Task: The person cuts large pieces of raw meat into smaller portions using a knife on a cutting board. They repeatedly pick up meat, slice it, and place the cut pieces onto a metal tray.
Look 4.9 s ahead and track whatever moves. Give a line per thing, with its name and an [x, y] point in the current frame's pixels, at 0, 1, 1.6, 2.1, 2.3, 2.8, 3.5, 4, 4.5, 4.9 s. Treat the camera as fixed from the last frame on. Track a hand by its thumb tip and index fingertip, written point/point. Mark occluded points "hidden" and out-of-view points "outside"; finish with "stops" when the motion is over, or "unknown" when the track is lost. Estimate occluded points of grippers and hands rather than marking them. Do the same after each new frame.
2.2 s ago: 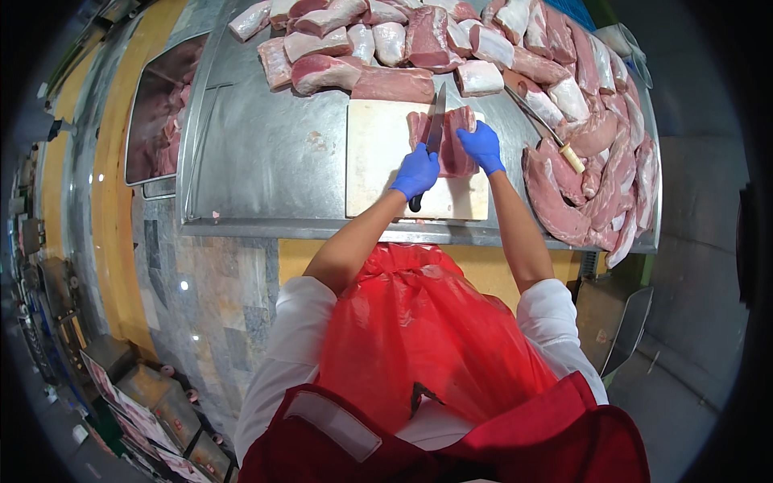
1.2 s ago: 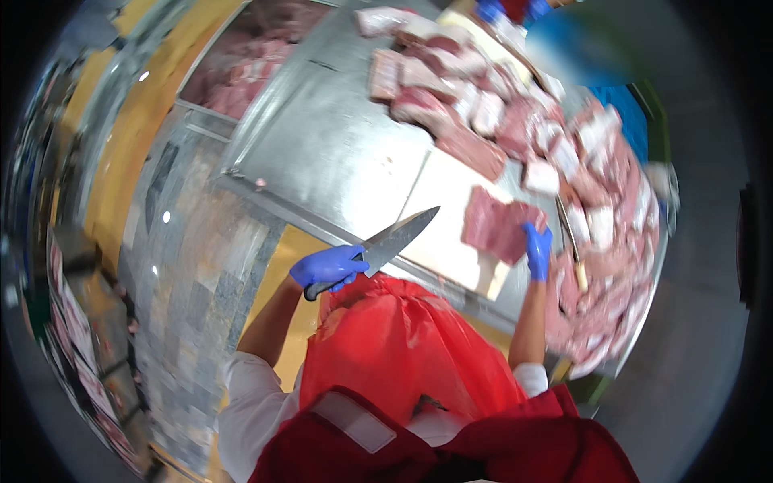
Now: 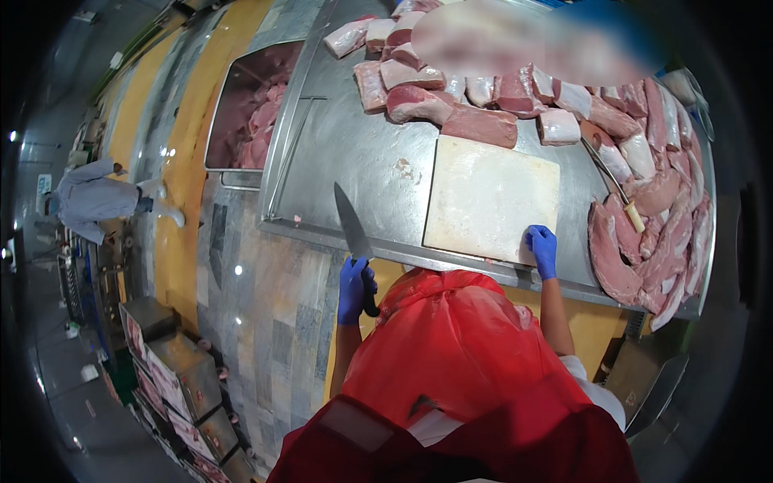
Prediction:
large knife with black handle: [356, 242] [353, 309] [321, 254] [374, 255] [386, 262] [439, 275] [486, 194] [479, 204] [473, 254] [440, 281]
pork loin chunk with white fat: [370, 86] [373, 79] [438, 105] [513, 190] [499, 178] [514, 201] stops
left hand: [363, 259]/[366, 263] [368, 329]/[371, 327] [334, 285]/[336, 284] [375, 284]/[378, 283] [392, 291]/[395, 289] [446, 302]/[445, 299] [482, 207]/[481, 184] [471, 217]/[475, 196] [461, 273]/[466, 247] [428, 295]/[431, 274]
right hand: [526, 227]/[524, 227] [362, 98]/[378, 69] [456, 88]/[416, 94] [529, 198]/[551, 185] [496, 185]/[513, 153] [532, 219]/[511, 202] [512, 192]/[523, 170] [514, 189]/[523, 168] [516, 187]/[528, 167] [507, 189]/[529, 166]

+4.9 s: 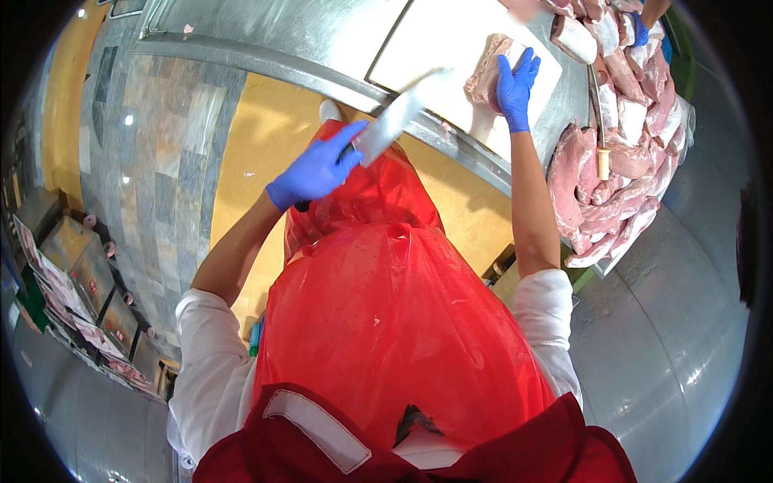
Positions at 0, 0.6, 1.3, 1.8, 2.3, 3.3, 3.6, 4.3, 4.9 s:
large knife with black handle: [380, 135] [468, 63] [485, 73] [467, 95] [441, 144] [488, 80] [489, 88] [465, 148] [415, 121]
pork loin chunk with white fat: [492, 72] [501, 76] [507, 78] [504, 71] [499, 76] [506, 74] [504, 76] stops
left hand: [359, 152]/[368, 123] [458, 77]/[455, 64] [474, 87]/[483, 59] [452, 119]/[465, 85] [419, 163]/[432, 129] [481, 97]/[488, 67] [475, 114]/[484, 83] [452, 166]/[461, 132] [403, 147]/[406, 106]
right hand: [496, 58]/[530, 51] [507, 70]/[530, 66] [511, 74]/[530, 67] [511, 77]/[527, 68] [516, 74]/[527, 62] [520, 80]/[531, 65] [520, 78]/[534, 63] [521, 72]/[532, 62] [513, 81]/[531, 69]

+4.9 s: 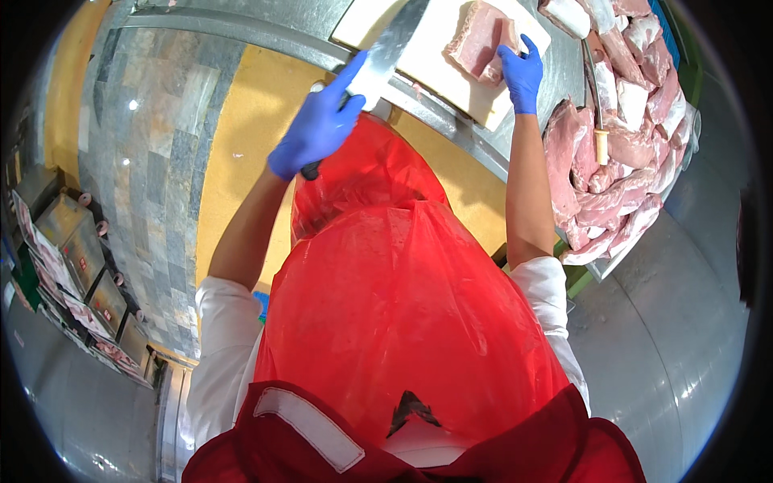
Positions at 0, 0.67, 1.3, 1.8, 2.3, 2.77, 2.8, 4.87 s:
large knife with black handle: [374, 72] [492, 43] [472, 93] [448, 129] [503, 47] [502, 39] [503, 39] [202, 155]
left hand: [361, 100]/[365, 58] [481, 75]/[480, 38] [448, 131]/[463, 87] [419, 181]/[437, 133] [488, 93]/[490, 50] [486, 89]/[487, 46] [486, 89]/[488, 47] [218, 184]/[199, 160]
right hand: [496, 47]/[517, 38] [510, 54]/[507, 59] [513, 48]/[505, 56] [519, 51]/[522, 65] [510, 45]/[506, 48] stops

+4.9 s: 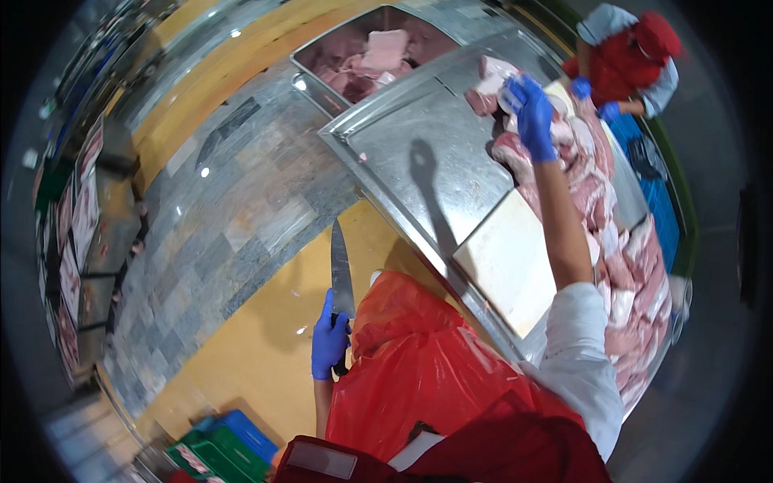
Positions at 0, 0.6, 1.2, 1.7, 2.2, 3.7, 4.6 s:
large knife with black handle: [342, 290] [392, 207] [427, 243] [518, 289] [427, 166] [479, 263] [393, 199]
honing steel with cream handle: [592, 313] [592, 313] [581, 312] [565, 307] [546, 272] [519, 262] [568, 297]
left hand: [346, 315]/[334, 291] [384, 247]/[379, 217] [405, 269]/[392, 274] [490, 283]/[486, 278] [423, 207]/[419, 203] [440, 251]/[436, 243] [381, 232]/[371, 239]
right hand: [520, 88]/[514, 80] [527, 289]/[529, 286] [576, 332]/[580, 335] [540, 342]/[546, 339] [514, 345]/[520, 336] [496, 320]/[501, 313] [552, 304]/[556, 302]

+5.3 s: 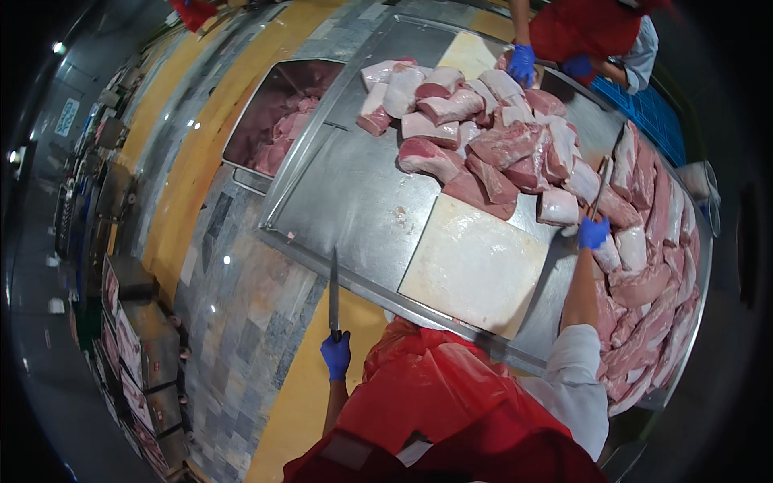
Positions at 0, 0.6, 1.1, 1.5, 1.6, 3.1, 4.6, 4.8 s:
large knife with black handle: [335, 304] [337, 307] [326, 290] [353, 269] [377, 270] [454, 279] [476, 277] [469, 292]
pink pork loin chunk: [504, 145] [508, 129] [543, 220] [476, 272] [467, 277] [470, 285] [477, 293] [473, 297]
left hand: [351, 329]/[346, 340] [353, 338]/[348, 349] [342, 319]/[337, 330] [360, 298]/[354, 306] [375, 305]/[369, 310] [445, 288]/[451, 265] [477, 289]/[468, 289] [472, 307]/[463, 304]
right hand: [590, 214]/[606, 215] [490, 125]/[531, 133] [559, 209]/[564, 178] [478, 279]/[519, 255] [488, 264]/[524, 238] [488, 259]/[502, 236] [491, 250]/[501, 231] [490, 251]/[497, 232]

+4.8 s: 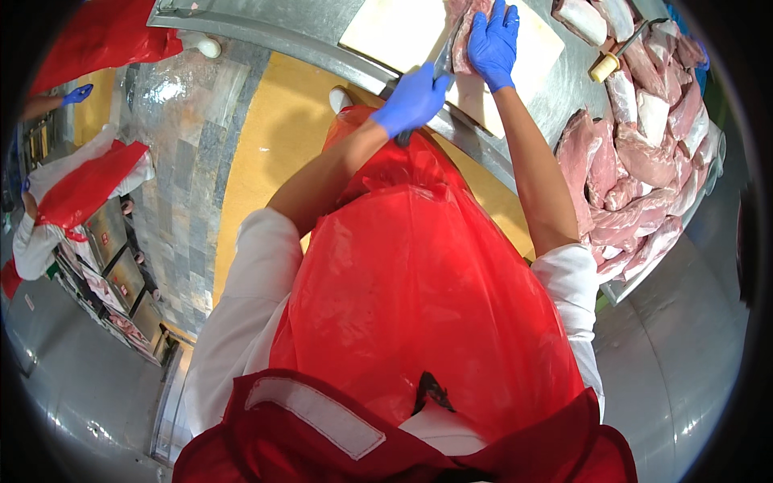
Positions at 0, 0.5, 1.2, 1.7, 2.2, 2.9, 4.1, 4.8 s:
large knife with black handle: [442, 60] [457, 53] [460, 67] [475, 68] [474, 86] [414, 118] [303, 65] [278, 63]
pink pork loin chunk: [469, 31] [478, 27] [471, 30] [473, 23] [467, 24] [472, 31] [505, 51] hidden
left hand: [446, 79]/[430, 76] [465, 61]/[450, 63] [466, 77]/[456, 79] [476, 77]/[467, 82] [475, 98]/[467, 100] [389, 143]/[381, 148] [296, 102]/[296, 109] [279, 97]/[281, 101]
right hand: [480, 14]/outside [481, 8]/outside [471, 6]/outside [473, 9]/outside [473, 3]/outside outside [538, 54]/[521, 41] unknown

